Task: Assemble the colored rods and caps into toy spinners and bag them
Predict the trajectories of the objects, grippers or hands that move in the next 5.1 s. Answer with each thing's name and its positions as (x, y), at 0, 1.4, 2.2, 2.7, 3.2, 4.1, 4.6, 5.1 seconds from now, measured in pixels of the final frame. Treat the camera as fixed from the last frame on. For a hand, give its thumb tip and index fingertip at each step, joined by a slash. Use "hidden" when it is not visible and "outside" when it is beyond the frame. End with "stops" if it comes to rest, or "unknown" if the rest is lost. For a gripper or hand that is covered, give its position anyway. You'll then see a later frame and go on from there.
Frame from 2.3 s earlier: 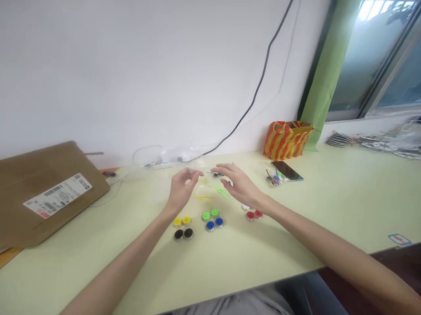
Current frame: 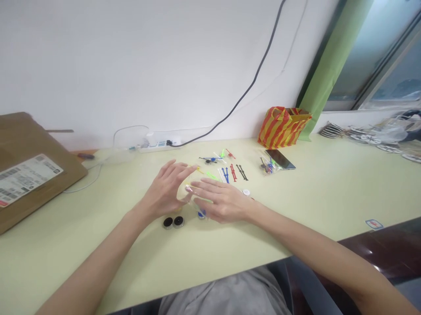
clear plastic bag: (192, 186) (211, 196) (177, 171) (169, 167) (181, 170) (189, 177) (179, 171) (183, 173)
yellow spinner: hidden hidden (196, 171) (196, 169) (210, 174) (182, 191) hidden hidden
left hand: (189, 190)/(197, 168) (193, 194)/(213, 178) (171, 178)/(172, 155) (166, 176)/(164, 152) (179, 179)/(178, 155) (190, 183)/(190, 159) (177, 176)/(176, 153) (179, 178)/(180, 155)
right hand: (202, 207)/(191, 202) (202, 213)/(189, 207) (208, 170)/(209, 172) (204, 169)/(203, 172) (225, 173)/(221, 177) (219, 179)/(207, 178) (215, 161)/(216, 163) (223, 161)/(222, 164)

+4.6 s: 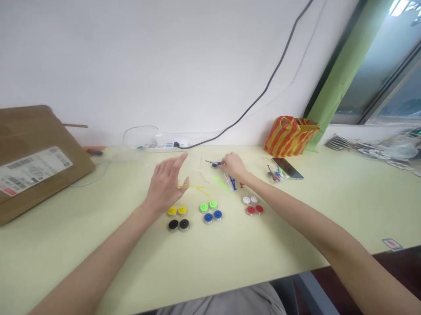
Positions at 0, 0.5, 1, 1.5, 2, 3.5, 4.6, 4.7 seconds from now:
clear plastic bag: (189, 171) (192, 174) (196, 176) (204, 182) (204, 182) (206, 193) (166, 169) (166, 170)
black spinner: (215, 164) (221, 164) (219, 176) (215, 184) (198, 186) hidden hidden hidden
blue spinner: (222, 164) (222, 164) (222, 164) (222, 164) (222, 164) (208, 191) hidden hidden
white spinner: hidden hidden hidden (231, 165) (231, 165) (231, 165) (225, 158) (224, 152)
left hand: (186, 177)/(188, 153) (187, 179)/(191, 156) (192, 183)/(197, 160) (202, 189)/(210, 169) (201, 186)/(208, 170) (208, 193)/(217, 179) (175, 175)/(162, 156) (176, 176)/(164, 157)
right hand: (222, 165)/(223, 167) (233, 164)/(231, 168) (233, 178)/(228, 184) (224, 186)/(222, 189) (228, 175)/(223, 176) (219, 190)/(217, 194) (229, 161)/(229, 163) (228, 155)/(228, 157)

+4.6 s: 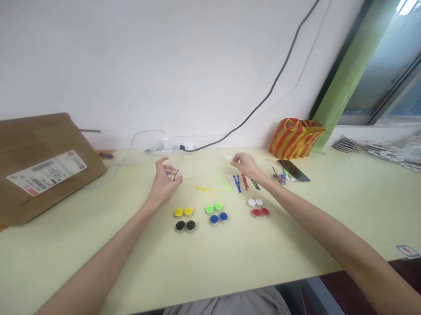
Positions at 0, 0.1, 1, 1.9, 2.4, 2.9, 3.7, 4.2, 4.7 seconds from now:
clear plastic bag: (172, 171) (172, 172) (187, 190) (188, 188) (188, 191) (189, 194) (190, 197) (184, 185) (180, 182)
yellow spinner: hidden hidden (183, 197) (184, 196) (185, 196) (185, 203) (186, 206) hidden hidden
black spinner: hidden hidden (192, 191) (192, 189) (192, 189) (195, 195) (194, 199) (190, 187) (184, 183)
white spinner: (230, 160) (229, 154) (199, 142) hidden hidden hidden hidden hidden hidden
green spinner: (236, 162) (236, 162) hidden (235, 162) (220, 149) (197, 160) (190, 186) (178, 184) (174, 181)
left hand: (181, 177)/(169, 159) (182, 178)/(171, 160) (193, 184)/(201, 166) (190, 181)/(199, 164) (193, 181)/(200, 167) (196, 190)/(207, 173) (195, 192)/(204, 176) (187, 171)/(193, 162) (181, 169)/(187, 161)
right hand: (233, 163)/(233, 165) (233, 157)/(232, 159) (210, 136)/(201, 141) (238, 163)/(236, 162) (225, 148)/(225, 154) (205, 155)/(212, 164) (189, 175)/(193, 177) (241, 153)/(235, 150) unknown

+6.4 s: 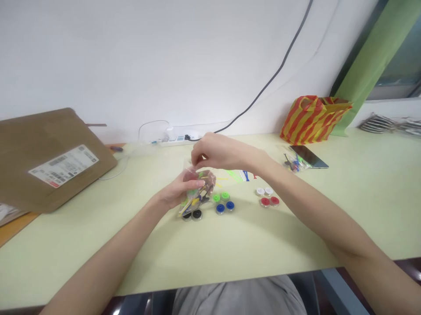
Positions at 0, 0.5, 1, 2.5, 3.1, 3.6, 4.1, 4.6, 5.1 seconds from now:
clear plastic bag: (197, 190) (195, 182) (195, 184) (194, 189) (192, 189) (193, 191) (192, 190) (190, 195) (188, 192)
yellow spinner: (195, 202) (193, 197) (195, 196) (192, 201) (189, 202) (187, 204) (186, 203) hidden hidden
black spinner: (203, 196) (201, 188) (202, 190) (199, 195) (197, 198) (197, 201) (196, 201) (195, 201) (194, 195)
left hand: (205, 184)/(212, 177) (201, 179)/(209, 159) (202, 180)/(210, 166) (202, 181)/(210, 170) (199, 179)/(205, 174) (194, 177)/(209, 169) (192, 174)/(206, 168) (194, 174)/(206, 165) (187, 163)/(202, 159)
right hand: (201, 165)/(199, 172) (202, 160)/(187, 155) (198, 156)/(191, 161) (200, 164)/(200, 171) (193, 165)/(197, 173) (196, 163)/(199, 169) (195, 161)/(196, 169) (193, 171)/(189, 180) (184, 173)/(191, 174)

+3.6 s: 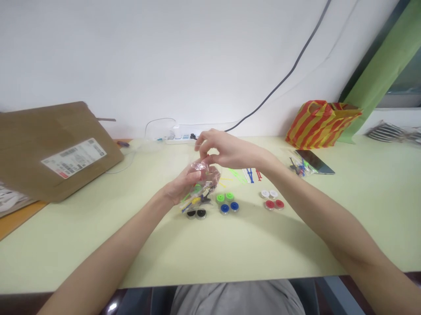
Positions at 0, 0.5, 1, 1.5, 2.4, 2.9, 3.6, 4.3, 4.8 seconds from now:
clear plastic bag: (201, 188) (200, 188) (198, 192) (196, 189) (207, 162) (204, 161) (201, 160) (224, 195) (225, 201)
yellow spinner: (195, 200) (193, 200) hidden hidden hidden hidden (202, 161) (218, 205) (215, 213)
black spinner: (205, 199) (203, 198) (203, 199) (202, 193) (217, 165) (214, 163) (211, 163) (233, 198) (234, 205)
green spinner: (197, 188) (195, 190) (193, 194) (192, 194) (201, 163) (198, 160) (196, 162) (217, 192) (216, 198)
red spinner: hidden hidden hidden hidden (196, 152) (190, 155) (187, 160) (211, 185) (209, 190)
left hand: (204, 174)/(217, 167) (202, 171)/(214, 166) (204, 171)/(214, 164) (197, 161)/(210, 158) (215, 167)/(213, 156) (210, 161)/(211, 156) (189, 148)/(198, 158) (219, 166)/(222, 165) (211, 166)/(210, 175)
right hand: (204, 161)/(207, 167) (203, 159)/(204, 167) (202, 169)/(197, 177) (195, 169)/(200, 172) (202, 128)/(209, 111) (207, 129)/(203, 129) (206, 135)/(207, 138) (243, 166)/(240, 165) (247, 171)/(245, 176)

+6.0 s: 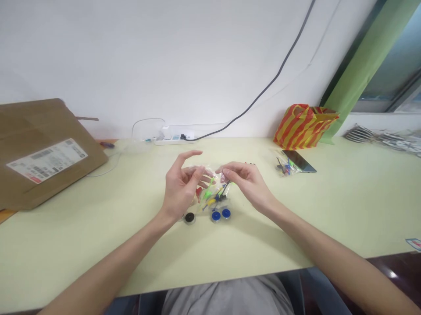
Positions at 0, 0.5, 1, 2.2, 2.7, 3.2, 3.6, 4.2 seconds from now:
clear plastic bag: (211, 192) (213, 193) (288, 150) hidden hidden (290, 160) stops
left hand: (209, 168)/(202, 155) (205, 164)/(201, 154) (188, 158)/(186, 149) (196, 164)/(193, 156) (194, 163)/(192, 155) (159, 153)/(161, 144) (180, 178)/(183, 169) (175, 176)/(177, 167)
right hand: (223, 171)/(218, 175) (223, 169)/(222, 180) (295, 130)/(288, 136) (261, 155)/(260, 151) (274, 162)/(271, 156) (265, 162)/(261, 149) (258, 169)/(253, 157) (261, 169)/(257, 157)

